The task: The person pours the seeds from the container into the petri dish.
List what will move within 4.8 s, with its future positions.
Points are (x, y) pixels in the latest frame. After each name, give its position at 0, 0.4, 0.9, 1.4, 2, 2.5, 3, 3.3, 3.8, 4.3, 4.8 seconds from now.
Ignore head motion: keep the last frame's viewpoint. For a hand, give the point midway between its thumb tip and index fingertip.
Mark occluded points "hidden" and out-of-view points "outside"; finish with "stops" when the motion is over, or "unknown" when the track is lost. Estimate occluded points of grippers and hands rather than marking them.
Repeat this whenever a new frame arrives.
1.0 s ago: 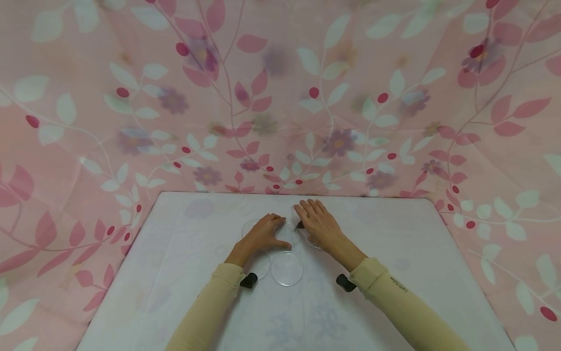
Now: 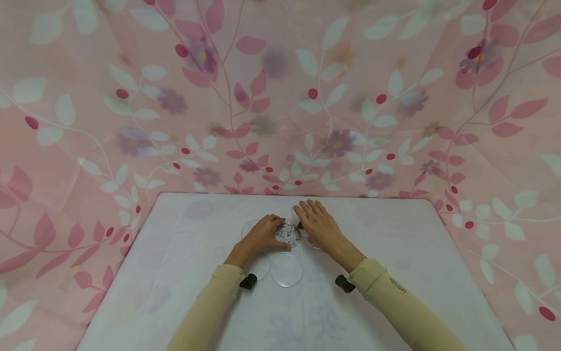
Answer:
clear plastic seed container: (303, 220) (303, 220) (302, 221) (303, 220) (306, 218) (321, 215) (339, 219) (350, 223) (355, 231) stops
right hand: (300, 223) (299, 223) (300, 221) (300, 222) (305, 222) (321, 217) (340, 218) (350, 222) (357, 229) (358, 234) (358, 235)

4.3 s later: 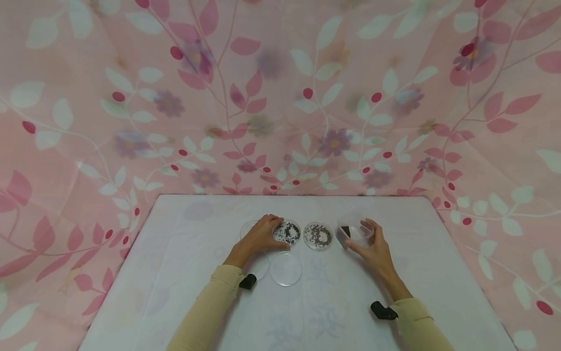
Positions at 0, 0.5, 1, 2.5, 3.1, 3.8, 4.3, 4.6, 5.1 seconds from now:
clear petri dish lid: (286, 268) (286, 268) (286, 268) (286, 268) (286, 268) (286, 268) (293, 259) (305, 240) (311, 225)
right hand: (356, 232) (356, 234) (356, 234) (290, 260) (283, 272) (283, 270) (293, 260) (303, 241) (310, 225)

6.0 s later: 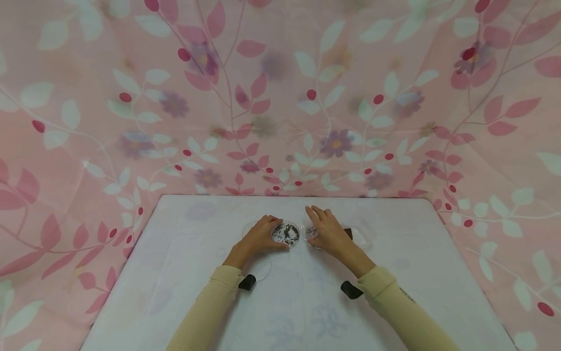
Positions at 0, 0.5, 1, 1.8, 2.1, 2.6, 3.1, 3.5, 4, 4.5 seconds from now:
clear petri dish lid: (305, 225) (302, 226) (300, 227) (292, 230) (290, 231) (285, 232) stops
left hand: (284, 236) (284, 236) (284, 236) (287, 237) (287, 236) (282, 235) (275, 236) stops
right hand: (305, 225) (303, 227) (300, 226) (291, 231) (288, 232) (280, 234) (275, 236) stops

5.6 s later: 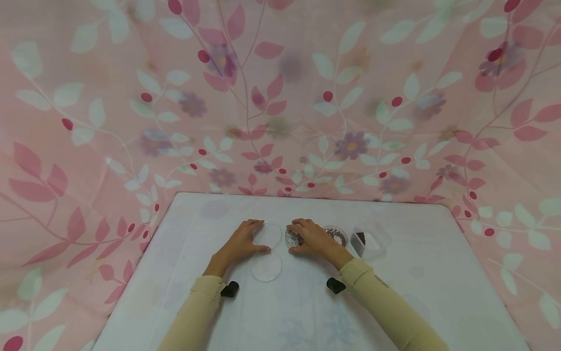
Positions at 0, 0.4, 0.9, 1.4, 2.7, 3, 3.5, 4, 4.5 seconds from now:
clear plastic seed container: (368, 242) (368, 242) (368, 242) (368, 242) (368, 242) (368, 242) (369, 241) (368, 235) (349, 219)
right hand: (286, 240) (286, 240) (289, 237) (342, 224) (373, 243) (373, 243) (373, 243) (372, 236) (348, 219)

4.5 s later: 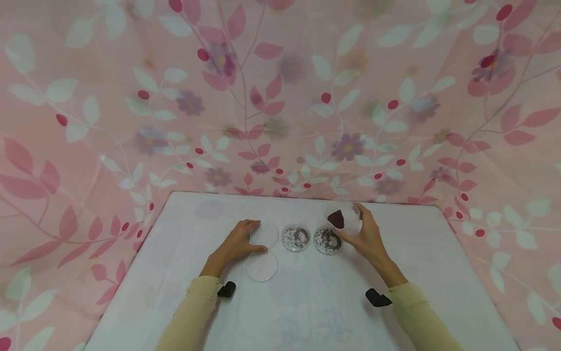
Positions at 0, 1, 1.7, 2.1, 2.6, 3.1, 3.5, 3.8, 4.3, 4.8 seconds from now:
clear plastic seed container: (345, 219) (294, 215) (280, 219) stops
right hand: (344, 219) (291, 217) (279, 220) (278, 220) (275, 217) stops

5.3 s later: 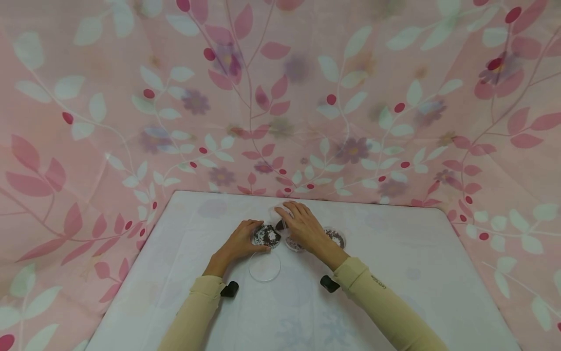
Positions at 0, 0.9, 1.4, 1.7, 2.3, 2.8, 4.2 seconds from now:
clear plastic seed container: (282, 220) (299, 219) (330, 217) (351, 223) (369, 237) (370, 244) (370, 244)
right hand: (280, 219) (299, 222) (330, 220) (350, 225) (373, 239) (374, 245) (375, 244)

